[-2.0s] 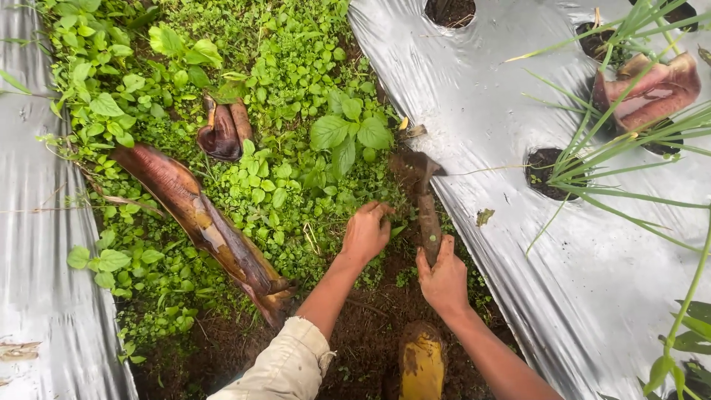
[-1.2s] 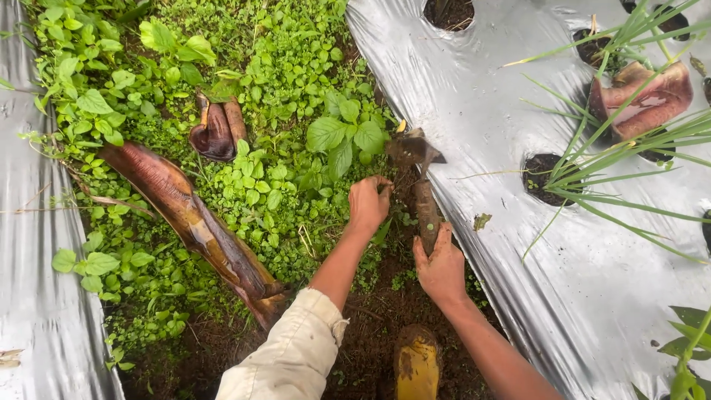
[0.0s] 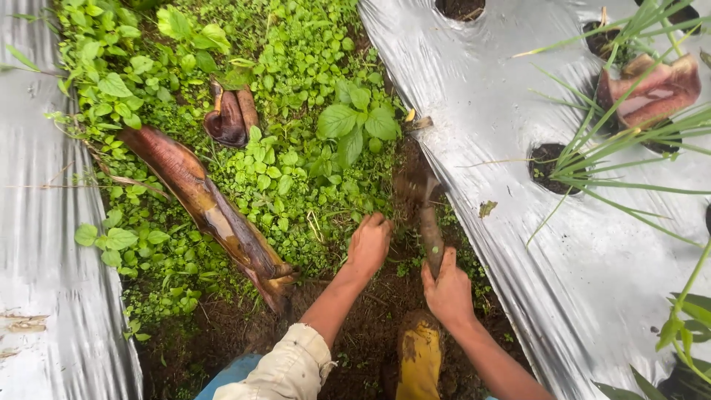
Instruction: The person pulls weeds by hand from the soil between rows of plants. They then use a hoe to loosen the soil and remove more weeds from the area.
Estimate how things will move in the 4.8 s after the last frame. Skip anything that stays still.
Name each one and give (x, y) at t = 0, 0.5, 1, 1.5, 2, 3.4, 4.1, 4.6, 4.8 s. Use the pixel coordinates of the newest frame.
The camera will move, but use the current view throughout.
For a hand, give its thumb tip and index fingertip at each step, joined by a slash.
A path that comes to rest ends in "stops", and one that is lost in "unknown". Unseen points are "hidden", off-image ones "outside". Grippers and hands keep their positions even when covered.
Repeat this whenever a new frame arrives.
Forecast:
small wooden-handled hoe: (429, 223) (427, 223) (426, 212) (425, 233) (429, 241) (426, 244) (422, 219) (417, 230) (422, 245)
left hand: (390, 229)/(391, 221) (400, 214)/(386, 207) (391, 213)/(384, 207) (385, 224)/(387, 222) (371, 254)/(381, 249) (379, 247)/(376, 233) (381, 252)/(378, 239) (380, 254)/(377, 243) (379, 255)/(378, 246)
right hand: (424, 264)/(438, 254) (424, 261)/(436, 251) (423, 248)/(436, 236) (420, 271)/(432, 259) (432, 283)/(441, 271) (424, 284)/(435, 271) (419, 261)/(431, 248) (412, 270)/(423, 258) (420, 286)/(429, 276)

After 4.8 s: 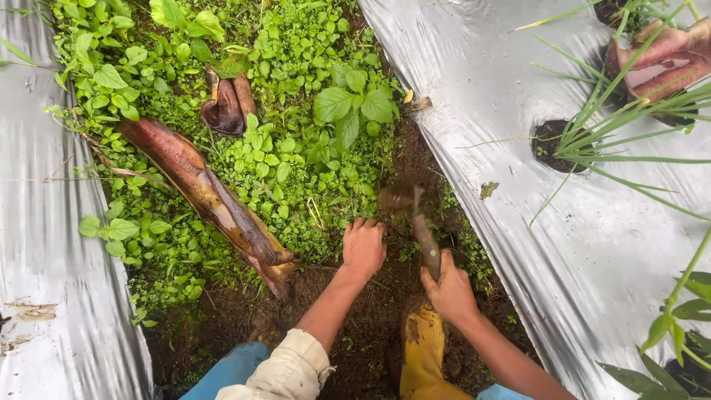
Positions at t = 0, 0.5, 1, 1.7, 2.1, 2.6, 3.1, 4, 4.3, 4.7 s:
small wooden-handled hoe: (423, 232) (438, 232) (440, 230) (437, 236) (437, 233) (421, 219) (426, 232) (427, 222) stops
left hand: (382, 243)/(380, 234) (418, 225)/(398, 198) (392, 227)/(397, 231) (370, 241)/(376, 235) (388, 235)/(381, 211) (379, 232)/(368, 223) (376, 230)/(368, 221) stops
right hand: (422, 273)/(432, 262) (434, 270)/(443, 266) (437, 268)/(446, 264) (433, 281)/(441, 268) (428, 275)/(434, 265) (417, 259)/(431, 247) (421, 270)/(431, 262) (417, 264)/(427, 259) stops

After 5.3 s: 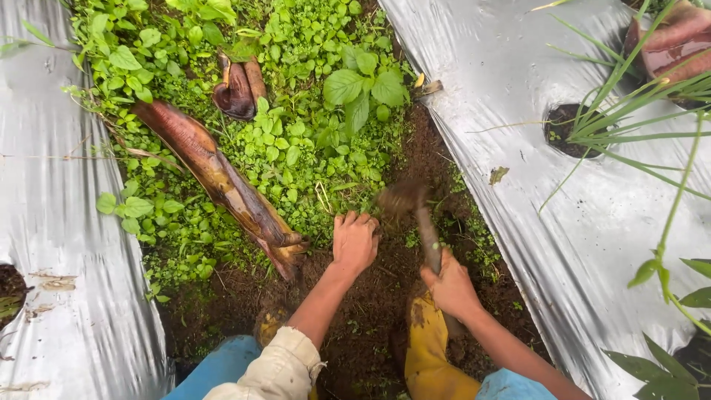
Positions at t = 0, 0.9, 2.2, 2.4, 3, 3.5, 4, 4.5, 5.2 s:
small wooden-handled hoe: (427, 230) (427, 241) (440, 214) (440, 214) (437, 219) (426, 215) (424, 225) (414, 231) (414, 235)
left hand: (376, 237)/(372, 231) (359, 274)/(373, 246) (380, 233)/(378, 208) (397, 210)/(396, 196) (392, 217)/(390, 216) (355, 231)/(355, 227) (368, 241)/(355, 227) (364, 246)/(354, 231) (368, 239)/(358, 218)
right hand: (428, 266)/(430, 264) (431, 277)/(433, 275) (430, 254)/(445, 242) (433, 252)/(445, 244) (430, 255)/(444, 243) (421, 251)/(434, 244) (421, 259)/(424, 259) (416, 266)/(418, 264) (415, 270)/(416, 269)

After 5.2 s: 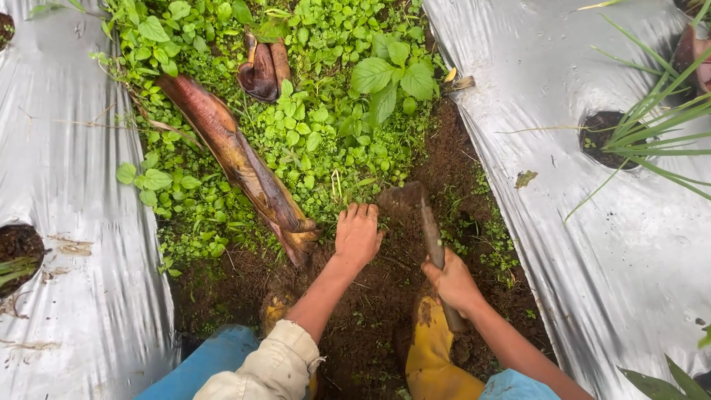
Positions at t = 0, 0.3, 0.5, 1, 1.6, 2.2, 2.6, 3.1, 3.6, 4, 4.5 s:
small wooden-handled hoe: (431, 231) (435, 232) (434, 233) (435, 248) (455, 227) (445, 246) (437, 244) (437, 223) (440, 204) (448, 191) (426, 186)
left hand: (382, 231)/(373, 209) (384, 236)/(386, 221) (380, 239)/(380, 230) (380, 249)/(377, 229) (377, 249)/(376, 235) (369, 245)/(369, 241) (359, 246)/(355, 243) (368, 239)/(355, 219) (366, 215)/(359, 204) (369, 208)/(368, 199) (376, 206)/(384, 189)
right hand: (429, 267)/(429, 266) (432, 265)/(433, 264) (433, 268)/(433, 267) (437, 284)/(437, 282) (446, 265)/(450, 264) (445, 287)/(449, 283) (436, 280)/(436, 278) (424, 258)/(425, 258) (424, 236)/(427, 236) (427, 223)/(432, 223) (414, 214)/(419, 215)

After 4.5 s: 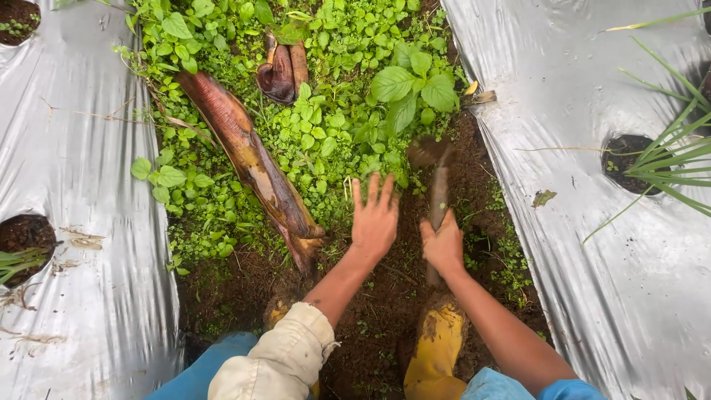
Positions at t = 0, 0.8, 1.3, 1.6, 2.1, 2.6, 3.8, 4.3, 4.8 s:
small wooden-handled hoe: (439, 196) (433, 198) (444, 192) (442, 199) (427, 230) (441, 204) (425, 200) (421, 205) (419, 237)
left hand: (387, 214)/(395, 196) (383, 192)/(380, 192) (383, 196)/(379, 196) (384, 198)/(378, 197) (376, 208)/(373, 208) (368, 209)/(366, 209) (365, 221)/(363, 220) (374, 219)/(370, 212) (376, 227)/(376, 221)
right hand: (425, 223)/(429, 224) (422, 224)/(427, 225) (424, 218)/(428, 223) (423, 225)/(427, 229) (415, 252)/(419, 256) (422, 231)/(425, 232) (412, 231)/(414, 232) (411, 233)/(413, 233) (410, 265)/(413, 262)

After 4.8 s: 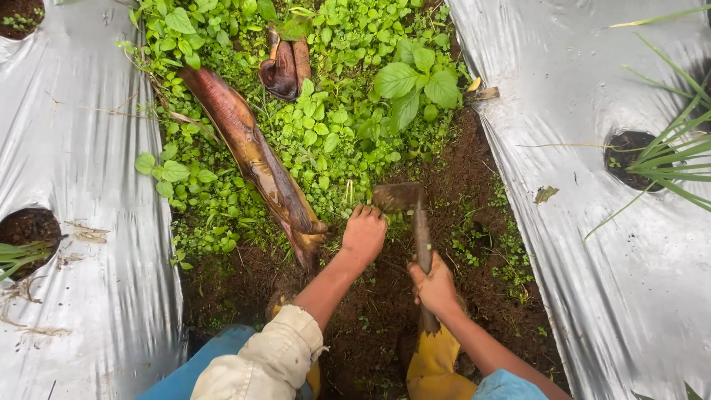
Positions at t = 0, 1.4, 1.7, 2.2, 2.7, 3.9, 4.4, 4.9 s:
small wooden-handled hoe: (422, 237) (417, 261) (422, 257) (441, 239) (438, 245) (416, 229) (402, 255) (426, 214)
left hand: (379, 226)/(378, 221) (364, 261)/(380, 230) (362, 270)/(376, 255) (360, 273)/(365, 255) (393, 251)/(394, 222) (346, 259)/(336, 260) (348, 242)/(354, 229) (327, 245)/(325, 248)
right hand: (412, 265)/(416, 262) (403, 293)/(409, 291) (418, 286)/(417, 283) (426, 268)/(427, 267) (427, 271)/(429, 270) (402, 257)/(405, 258) (395, 281)/(398, 279) (409, 242)/(411, 240)

